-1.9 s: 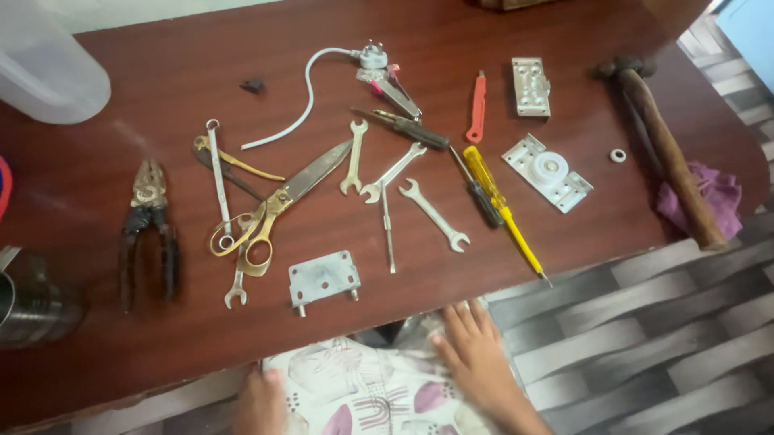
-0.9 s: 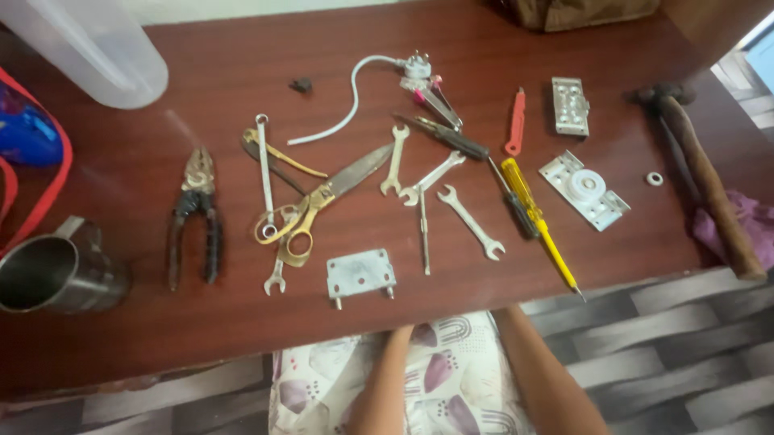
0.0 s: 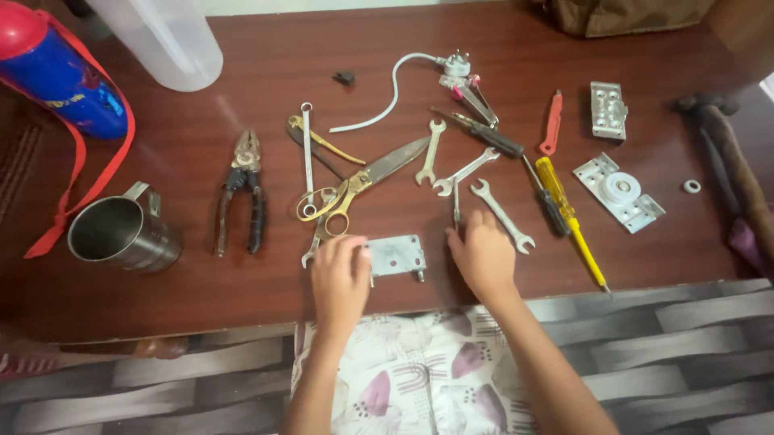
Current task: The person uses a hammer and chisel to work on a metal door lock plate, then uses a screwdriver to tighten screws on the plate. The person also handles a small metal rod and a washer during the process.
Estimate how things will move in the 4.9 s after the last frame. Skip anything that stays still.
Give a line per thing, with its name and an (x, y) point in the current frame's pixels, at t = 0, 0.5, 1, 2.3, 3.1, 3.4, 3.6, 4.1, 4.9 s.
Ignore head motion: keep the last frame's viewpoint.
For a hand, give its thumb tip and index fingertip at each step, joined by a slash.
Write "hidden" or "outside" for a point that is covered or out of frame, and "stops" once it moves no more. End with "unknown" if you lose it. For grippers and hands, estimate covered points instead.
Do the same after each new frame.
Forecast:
silver metal plate with holes and two pins: (394, 256) (388, 254) (378, 281) (385, 273) (389, 275) (390, 254) (393, 235) (386, 209) (385, 200)
thin metal rod-like chisel: (456, 208) (471, 194) (455, 214) (419, 242) (443, 249) (430, 225) (435, 221) (445, 136) (409, 184)
left hand: (372, 254)/(366, 239) (378, 257)/(365, 241) (364, 255)/(372, 233) (371, 255)/(393, 231) (375, 246)/(389, 235) (382, 221)/(389, 213) (393, 202)/(392, 190) (380, 157)/(387, 152) (389, 153)/(397, 143)
right hand: (449, 230)/(470, 228) (479, 227)/(482, 212) (457, 228)/(449, 235) (410, 238)/(420, 267) (438, 234)/(437, 270) (434, 221)/(422, 200) (439, 214)/(420, 198) (448, 160)/(423, 152) (417, 208)/(421, 204)

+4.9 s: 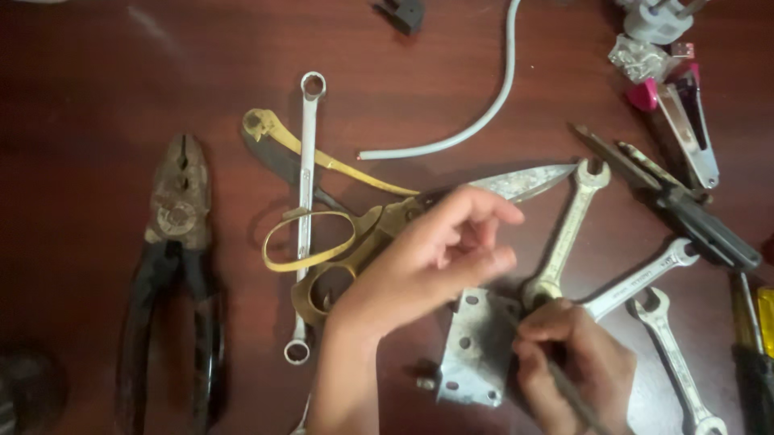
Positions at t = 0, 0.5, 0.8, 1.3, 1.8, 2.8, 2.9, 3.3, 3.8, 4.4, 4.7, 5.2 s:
silver metal plate with holes and two pins: (479, 347) (488, 348) (490, 349) (488, 352) (488, 348) outside outside outside outside outside outside outside
thin metal rod-like chisel: (564, 384) (550, 374) (551, 378) (551, 360) (543, 379) outside outside outside outside outside outside outside
left hand: (513, 265)/(524, 225) (484, 304)/(561, 286) (480, 304)/(559, 276) (489, 306)/(565, 268) (481, 303)/(562, 260) (474, 410)/(549, 363) (466, 414)/(538, 367) outside outside outside outside outside
right hand: (528, 343)/(536, 339) (532, 362)/(546, 364) (531, 366)/(544, 365) (529, 354)/(548, 338) (523, 367)/(541, 364) outside outside outside outside outside outside outside

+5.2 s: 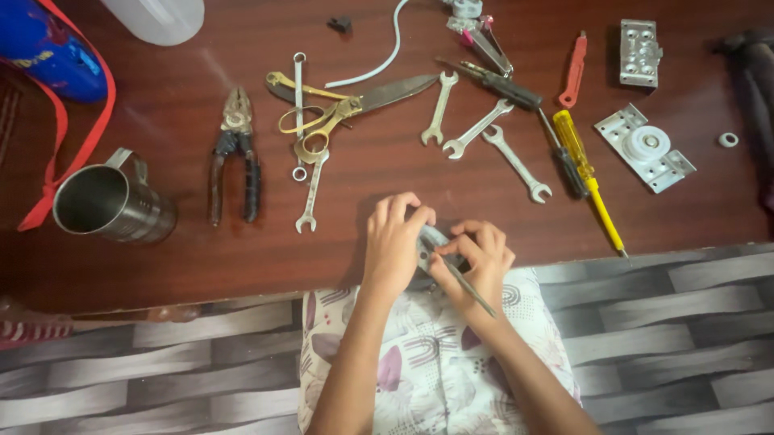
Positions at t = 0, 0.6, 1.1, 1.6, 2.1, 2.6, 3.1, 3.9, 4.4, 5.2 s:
silver metal plate with holes and two pins: (433, 248) (434, 250) (438, 250) (429, 249) (408, 248) (402, 224) (405, 227) (401, 226) (401, 224) (411, 227)
thin metal rod-like chisel: (460, 278) (470, 288) (494, 294) (477, 260) (454, 248) (450, 251) (455, 222) (456, 221) (432, 213) (414, 270)
left hand: (415, 245)/(428, 225) (410, 244)/(429, 224) (414, 233)/(421, 218) (409, 245)/(388, 245) (393, 227)/(381, 216) (389, 201)/(379, 187) (395, 202)/(386, 187) (392, 201)/(384, 187) (390, 200)/(379, 187) (400, 212)/(390, 195)
right hand: (435, 269)/(444, 259) (439, 273)/(450, 265) (460, 272)/(465, 271) (480, 260)/(475, 249) (463, 266)/(458, 251) (459, 266)/(456, 251) (468, 232)/(462, 218) (473, 231)/(470, 218) (449, 215)/(443, 205) (405, 265)/(396, 247)

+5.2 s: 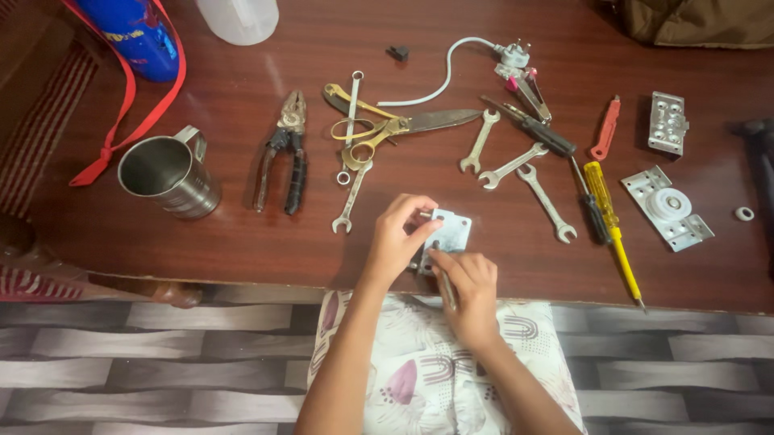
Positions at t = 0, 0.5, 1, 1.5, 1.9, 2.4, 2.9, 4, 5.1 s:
silver metal plate with holes and two pins: (445, 239) (448, 240) (446, 236) (446, 235) (443, 232) (445, 233) (442, 227) (445, 234) (442, 214)
thin metal rod-like chisel: (444, 279) (455, 269) (446, 264) (443, 264) (440, 255) (442, 258) (436, 251) (443, 256) (448, 251)
left hand: (439, 223)/(432, 206) (438, 223)/(432, 208) (438, 219)/(429, 205) (436, 219)/(430, 202) (435, 215)/(428, 196) (457, 293)/(446, 249) (451, 283)/(412, 214) (444, 208)/(434, 194) (406, 208)/(394, 187)
right hand: (437, 273)/(433, 253) (438, 260)/(458, 248) (446, 299)/(442, 269) (449, 291)/(449, 263) (472, 254)/(478, 230) (474, 251)/(478, 231) (469, 256)/(472, 235) (449, 276)/(445, 269) (446, 273)/(461, 240)

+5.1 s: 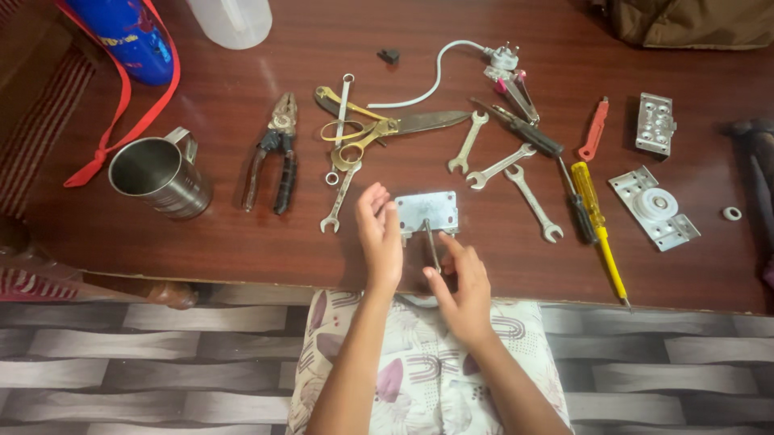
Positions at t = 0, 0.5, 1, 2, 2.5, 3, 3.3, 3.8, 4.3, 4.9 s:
silver metal plate with holes and two pins: (427, 213) (428, 212) (427, 207) (418, 174) (419, 170) (419, 170) (419, 170) (419, 170) (419, 170) (424, 178)
thin metal rod-like chisel: (433, 249) (433, 248) (435, 242) (430, 218) (425, 218) (427, 215) (426, 210) (428, 217) (426, 219) (434, 230)
left hand: (391, 207)/(380, 186) (387, 205)/(381, 190) (399, 219)/(397, 193) (399, 207)/(388, 184) (398, 204)/(385, 182) (438, 211)/(421, 224) (437, 212)/(420, 226) (400, 196)/(404, 214) (382, 186)/(375, 174) (401, 192)/(393, 168)
right hand: (429, 271)/(444, 237) (436, 269)/(439, 251) (440, 267)/(440, 252) (440, 258)/(442, 248) (433, 270)/(432, 257) (436, 271)/(435, 260) (435, 272)/(437, 260) (436, 269)/(438, 251) (432, 272)/(435, 248) (431, 271)/(442, 239)

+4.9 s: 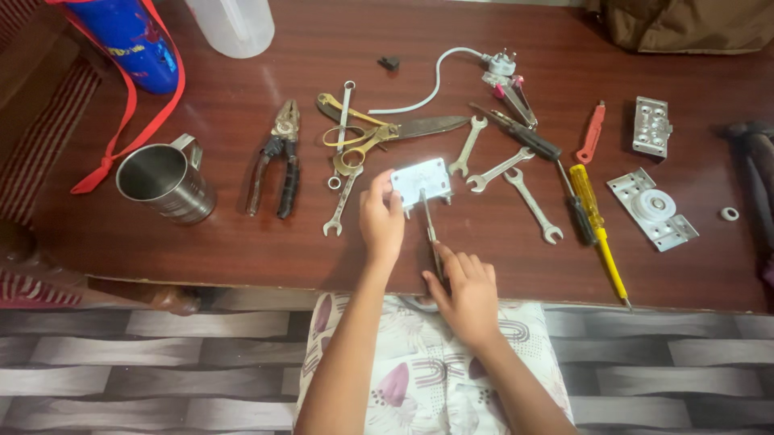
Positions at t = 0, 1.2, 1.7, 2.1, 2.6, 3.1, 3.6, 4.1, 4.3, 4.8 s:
thin metal rod-like chisel: (432, 233) (436, 237) (438, 224) (444, 222) (447, 223) (440, 223) (440, 235) (438, 233) (439, 237) (443, 237)
left hand: (398, 196)/(391, 173) (408, 202)/(403, 187) (408, 204)/(401, 196) (409, 196)/(403, 185) (415, 204)/(408, 194) (418, 205)/(411, 195) (407, 195)/(394, 177) (402, 193)/(392, 176) (407, 197)/(401, 186) (401, 193)/(380, 171)
right hand: (428, 274)/(439, 242) (451, 261)/(452, 256) (448, 243)/(446, 230) (457, 233)/(458, 221) (461, 233)/(461, 226) (444, 249)/(448, 232) (436, 261)/(447, 232) (425, 263)/(447, 225) (428, 261)/(451, 226) (433, 258)/(453, 229)

